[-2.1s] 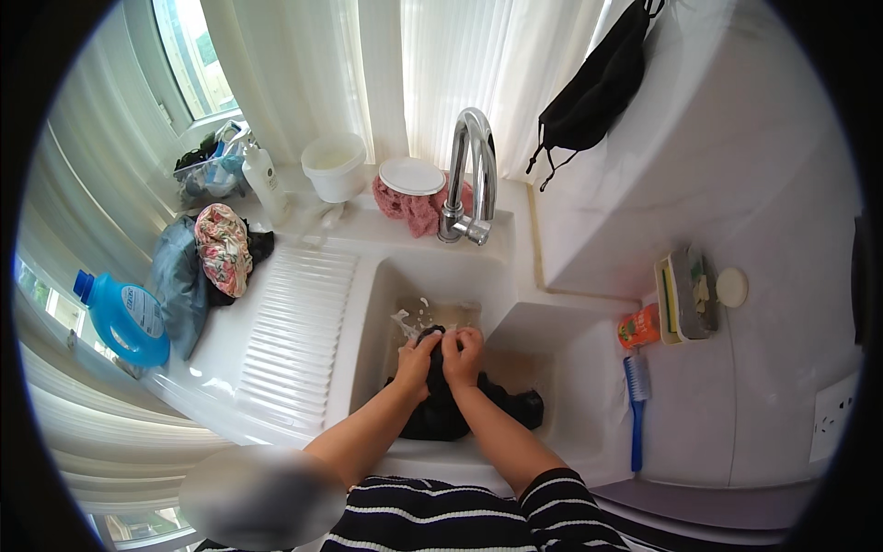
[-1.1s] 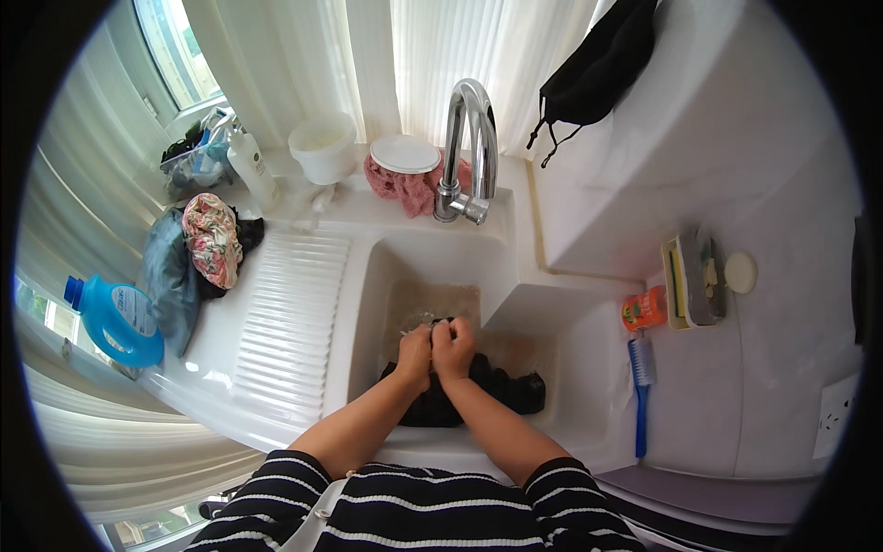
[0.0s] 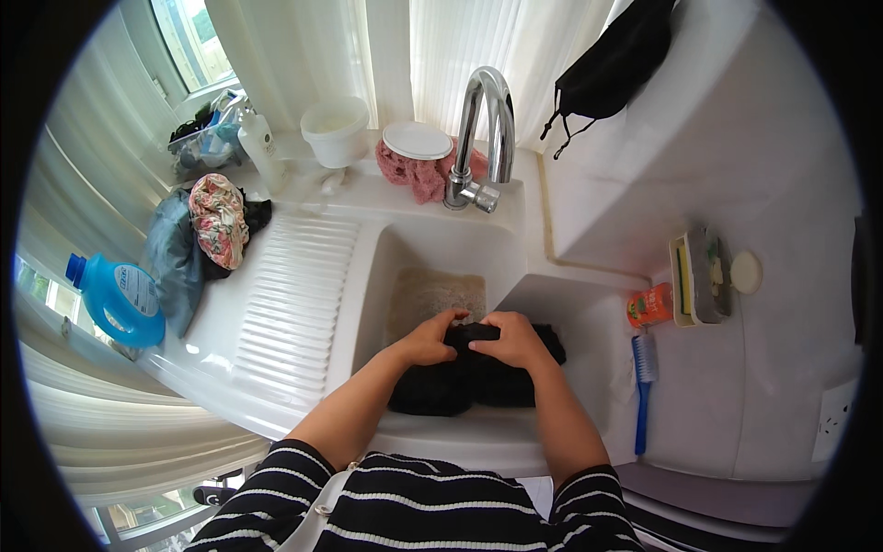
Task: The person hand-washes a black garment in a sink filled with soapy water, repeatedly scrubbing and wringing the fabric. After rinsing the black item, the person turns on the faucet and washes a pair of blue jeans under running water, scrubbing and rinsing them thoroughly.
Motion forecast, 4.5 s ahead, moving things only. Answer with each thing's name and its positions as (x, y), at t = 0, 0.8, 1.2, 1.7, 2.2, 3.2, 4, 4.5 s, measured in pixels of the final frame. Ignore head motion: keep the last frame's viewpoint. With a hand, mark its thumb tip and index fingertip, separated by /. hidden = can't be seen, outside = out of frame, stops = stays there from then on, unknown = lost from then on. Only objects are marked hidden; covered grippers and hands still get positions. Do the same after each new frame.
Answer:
black garment: (462, 373) (445, 360) (449, 356) (453, 362) (474, 368) (479, 372) (447, 367) (444, 364)
left hand: (453, 353)/(466, 325) (429, 328)/(427, 294) (429, 309)/(419, 271) (416, 305)/(424, 309) (417, 296)/(427, 308) (436, 313)/(446, 320) (433, 310)/(428, 287) (417, 302)/(421, 303)
right hand: (475, 344)/(482, 333) (431, 331)/(435, 295) (445, 325)/(444, 284) (471, 316)/(478, 330) (425, 325)/(434, 335) (445, 318)/(451, 333) (434, 318)/(441, 291) (443, 331)/(452, 330)

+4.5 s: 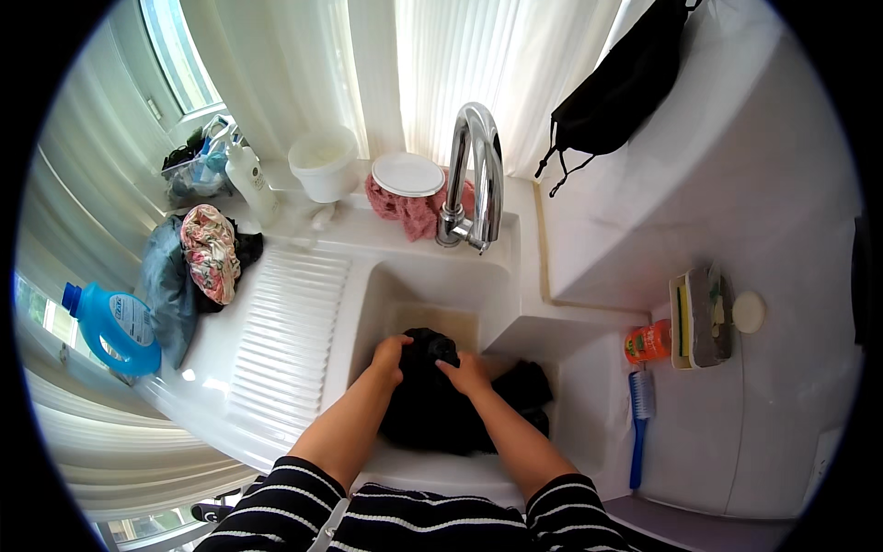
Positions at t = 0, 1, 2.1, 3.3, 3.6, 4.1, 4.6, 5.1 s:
black garment: (439, 397) (470, 406) (442, 400) (465, 409) (469, 407) (441, 410) (443, 399) (437, 387)
left hand: (412, 336)/(415, 336) (419, 348)/(434, 351) (430, 347)/(425, 316) (410, 344)/(429, 353) (416, 340)/(429, 352) (430, 356)/(436, 360) (432, 344)/(429, 351) (423, 336)/(415, 327)
right hand: (437, 366)/(447, 364) (418, 363)/(425, 370) (433, 351)/(437, 330) (405, 372)/(412, 371) (417, 366)/(426, 371) (449, 349)/(451, 359) (461, 337)/(466, 350) (438, 341)/(447, 338)

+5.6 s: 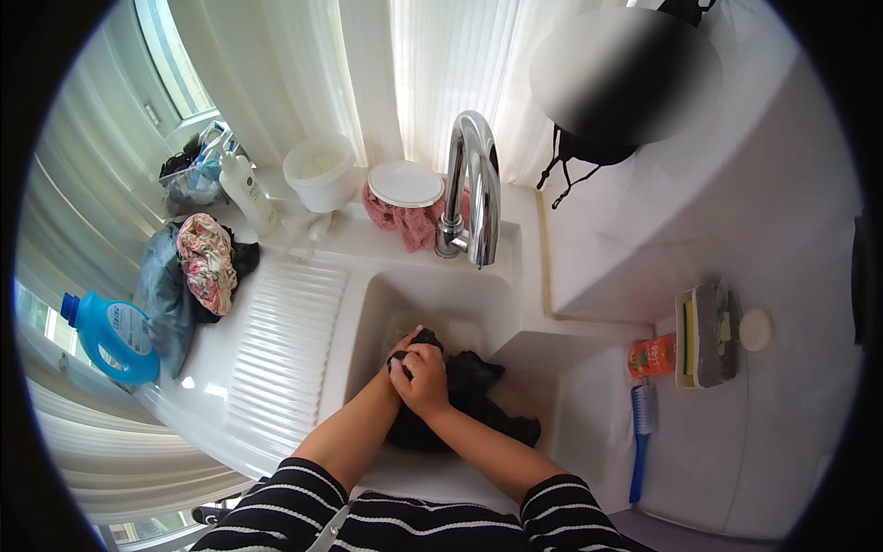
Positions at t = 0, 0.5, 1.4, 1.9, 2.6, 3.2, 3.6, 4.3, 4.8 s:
black garment: (457, 393) (441, 417) (460, 398) (474, 400) (440, 395) (440, 401) (437, 410) (459, 417) (444, 424)
left hand: (412, 327)/(425, 330) (432, 366)/(438, 367) (440, 347)/(423, 341) (453, 402)/(448, 373) (405, 361)/(401, 330) (427, 366)/(423, 339) (421, 364)/(422, 358) (417, 353)/(431, 370) (444, 372)/(452, 383)
right hand: (403, 356)/(415, 359) (450, 354)/(450, 366) (515, 342)/(525, 367) (506, 351)/(501, 372) (468, 380)/(482, 356) (436, 368)/(446, 345) (452, 374)/(464, 376) (422, 390)/(431, 395) (454, 369)/(454, 383)

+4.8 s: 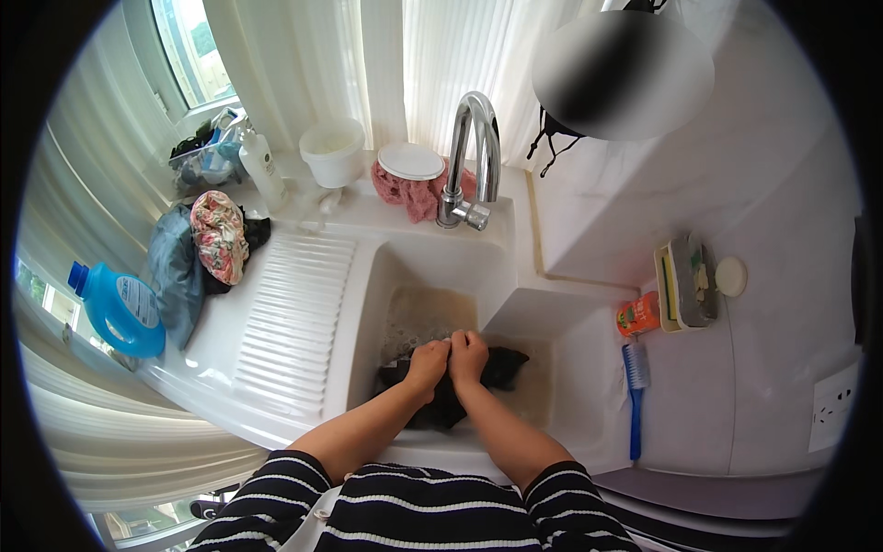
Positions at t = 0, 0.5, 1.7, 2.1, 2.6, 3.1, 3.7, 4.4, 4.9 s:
black garment: (444, 386) (464, 378) (439, 363) (435, 364) (432, 369) (440, 368) (440, 380) (440, 384) (455, 378)
left hand: (442, 335)/(450, 347) (441, 337)/(444, 351) (422, 331)/(419, 300) (425, 335)/(421, 308) (414, 319)/(415, 307) (420, 317)/(435, 317) (433, 325)/(441, 331) (438, 328)/(448, 337) (423, 330)/(436, 341)
right hand: (452, 332)/(452, 346) (436, 339)/(438, 357) (453, 337)/(453, 309) (434, 338)/(437, 309) (429, 345)/(434, 331) (436, 334)/(439, 326) (446, 329)/(448, 333) (450, 334)/(453, 333) (424, 346)/(431, 343)

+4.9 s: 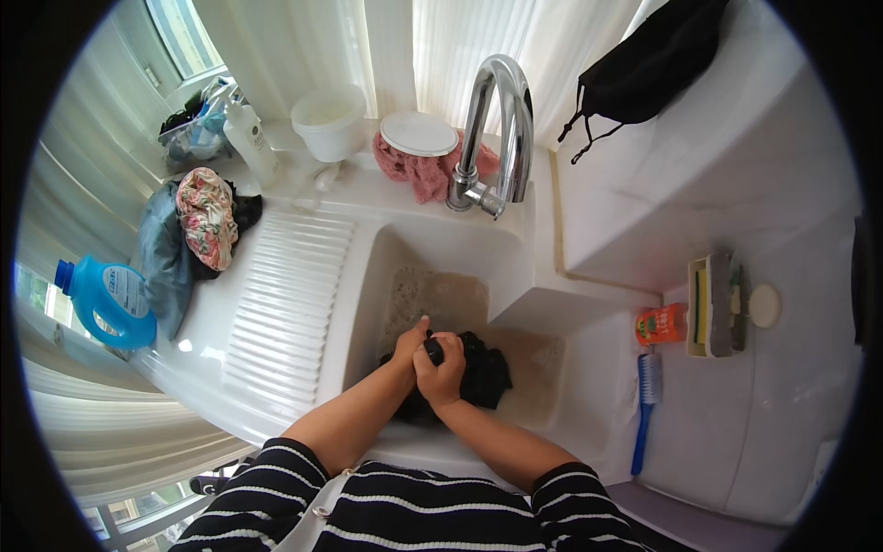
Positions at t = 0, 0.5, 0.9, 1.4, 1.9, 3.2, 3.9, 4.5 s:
black garment: (462, 375) (439, 358) (438, 355) (466, 370) (446, 378) (448, 375) (436, 351) (460, 370)
left hand: (432, 319)/(445, 331) (429, 307)/(414, 293) (416, 269)/(431, 279) (433, 300)/(444, 317) (448, 313)/(455, 326) (445, 310)/(448, 324) (418, 278)/(419, 281) (429, 294)/(447, 313)
right hand: (432, 340)/(440, 337) (448, 300)/(465, 305) (420, 305)/(431, 301) (429, 332)/(437, 324) (448, 329)/(454, 328) (462, 313)/(465, 322) (451, 295)/(458, 297) (423, 330)/(431, 328)

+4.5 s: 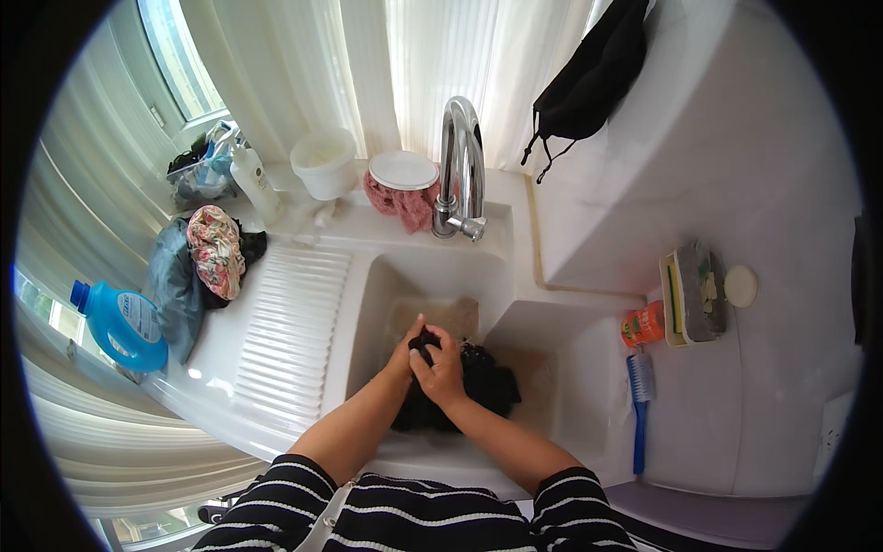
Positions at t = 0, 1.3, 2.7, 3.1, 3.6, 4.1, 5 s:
black garment: (455, 386) (449, 392) (461, 392) (458, 395) (448, 398) (443, 374) (437, 391)
left hand: (422, 318)/(440, 335) (439, 331)/(449, 347) (430, 327)/(439, 341) (412, 335)/(427, 349) (445, 339)/(454, 350) (421, 309)/(421, 325) (426, 327)/(440, 333)
right hand: (417, 350)/(425, 348) (442, 344)/(446, 348) (433, 352)/(440, 355) (404, 368)/(415, 373) (455, 336)/(456, 350) (465, 302)/(470, 315) (424, 346)/(425, 350)

